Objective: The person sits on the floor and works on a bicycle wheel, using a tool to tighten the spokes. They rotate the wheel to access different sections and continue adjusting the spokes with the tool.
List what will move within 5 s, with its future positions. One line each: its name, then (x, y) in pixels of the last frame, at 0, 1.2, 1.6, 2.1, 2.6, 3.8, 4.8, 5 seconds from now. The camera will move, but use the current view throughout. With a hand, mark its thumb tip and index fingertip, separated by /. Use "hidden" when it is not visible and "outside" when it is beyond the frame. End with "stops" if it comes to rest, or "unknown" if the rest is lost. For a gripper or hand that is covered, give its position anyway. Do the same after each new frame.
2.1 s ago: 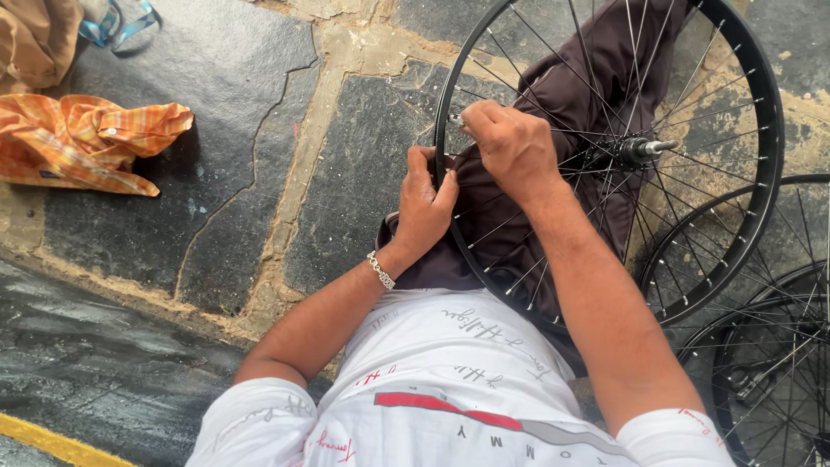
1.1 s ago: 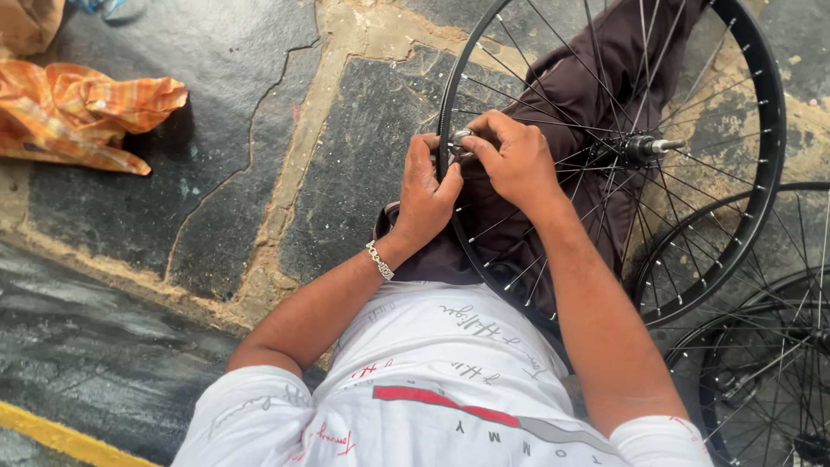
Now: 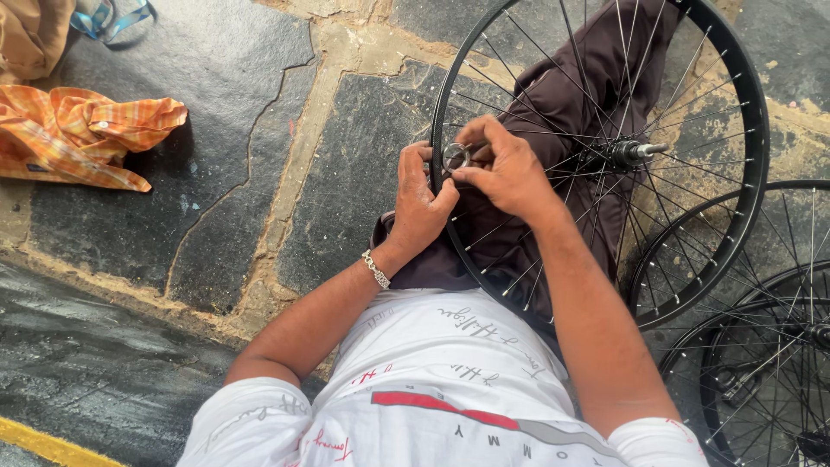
black spoked bicycle wheel: (603, 150) (605, 149) (605, 151) (607, 154) (605, 155) (599, 158) (613, 168) (613, 168)
round metal spoke wrench: (456, 157) (453, 156) (454, 158) (455, 160) (455, 156) (457, 151) (500, 121) (485, 134)
left hand: (448, 182)/(435, 154) (449, 184)/(433, 157) (446, 182)/(433, 156) (447, 181)/(436, 156) (448, 180)/(436, 153) (445, 182)/(431, 167) (484, 142)/(470, 117) (473, 147)/(454, 124)
right hand: (459, 173)/(464, 146) (459, 172)/(457, 163) (457, 177)/(453, 140) (455, 160)/(456, 152) (450, 164)/(449, 148) (459, 153)/(464, 144) (495, 136)/(495, 112) (475, 145)/(490, 116)

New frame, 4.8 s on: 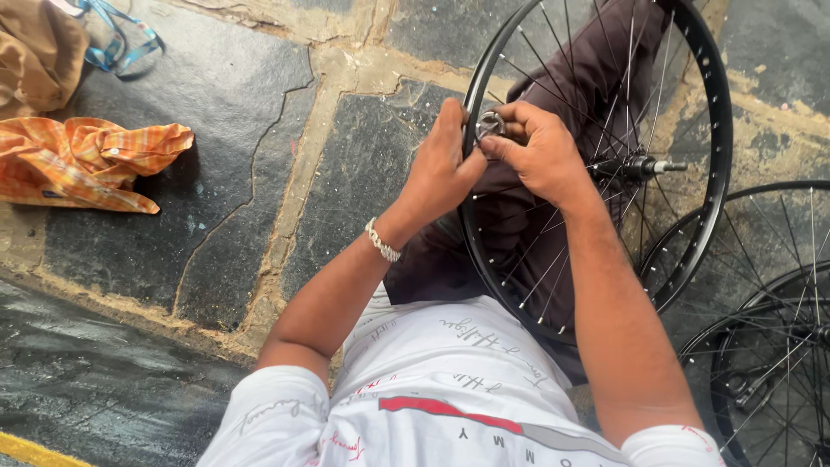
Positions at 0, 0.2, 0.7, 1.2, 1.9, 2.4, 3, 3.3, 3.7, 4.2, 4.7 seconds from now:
round metal spoke wrench: (489, 126) (476, 139) (464, 132) (459, 134) (456, 136) (456, 137) (456, 139) (450, 131) (453, 128) (460, 122) (455, 149)
left hand: (475, 147)/(460, 123) (465, 152)/(446, 131) (455, 202)/(436, 149) (456, 204)/(437, 148) (454, 200)/(437, 143) (449, 198)/(432, 144) (448, 199)/(430, 147) (448, 199)/(430, 148) (450, 201)/(434, 145) (453, 198)/(438, 156) (452, 197)/(440, 158)
right hand: (485, 141)/(484, 117) (467, 150)/(480, 122) (456, 145)/(470, 120) (463, 128)/(462, 119) (451, 144)/(461, 119) (457, 115)/(475, 116) (447, 155)/(459, 111) (445, 146)/(456, 113) (458, 128)/(459, 125) (467, 124)/(471, 120) (462, 147)/(460, 142)

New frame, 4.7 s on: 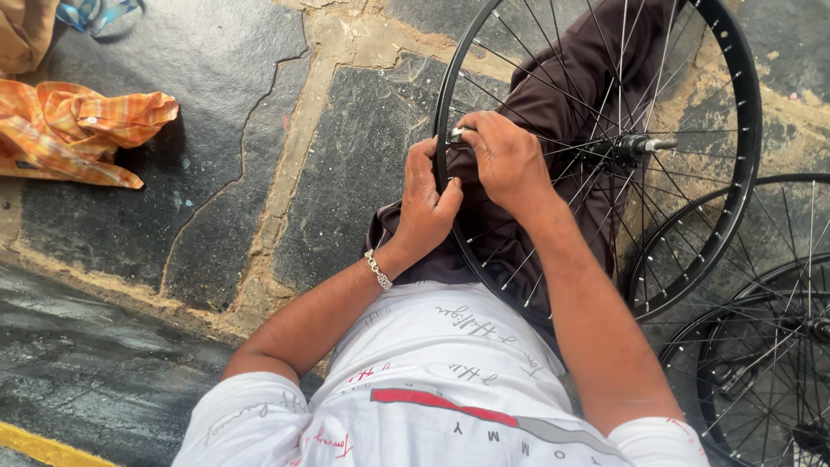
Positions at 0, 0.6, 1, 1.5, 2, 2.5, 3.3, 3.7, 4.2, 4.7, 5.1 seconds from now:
round metal spoke wrench: (459, 134) (457, 141) (458, 141) (460, 139) (459, 144) (460, 145) (460, 146) (464, 155) (465, 148) (504, 138) (482, 117)
left hand: (454, 184)/(442, 142) (456, 180)/(437, 138) (459, 182)/(439, 143) (461, 185)/(440, 143) (460, 187)/(443, 146) (455, 185)/(442, 142) (465, 195)/(444, 144) (469, 208)/(443, 142) (463, 200)/(438, 136) (455, 173)/(433, 109) (446, 152)/(430, 129)
right hand: (466, 131)/(464, 126) (462, 130)/(457, 116) (466, 128)/(462, 122) (460, 153)/(468, 132) (463, 158)/(465, 153) (459, 163)/(457, 125) (463, 158)/(460, 121) (467, 167)/(466, 129) (462, 163)/(461, 123) (490, 153)/(499, 106) (479, 120)/(479, 105)

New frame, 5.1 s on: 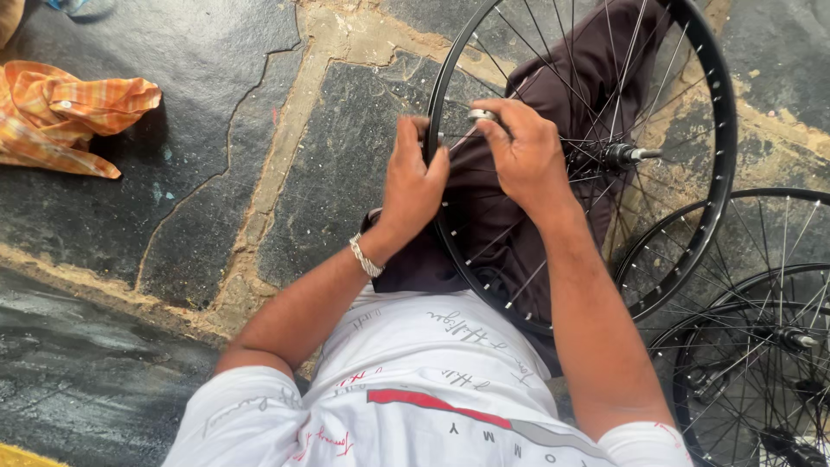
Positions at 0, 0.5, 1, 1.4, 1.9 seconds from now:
round metal spoke wrench: (482, 117) (452, 133) (443, 143) (446, 136) (450, 130)
left hand: (442, 149)/(427, 125) (443, 155)/(426, 142) (442, 157)/(426, 145) (443, 156)/(427, 145) (445, 185)/(431, 145)
right hand: (479, 119)/(479, 105) (452, 138)/(452, 127) (447, 148)/(449, 135) (451, 129)/(455, 130) (452, 127)/(459, 124)

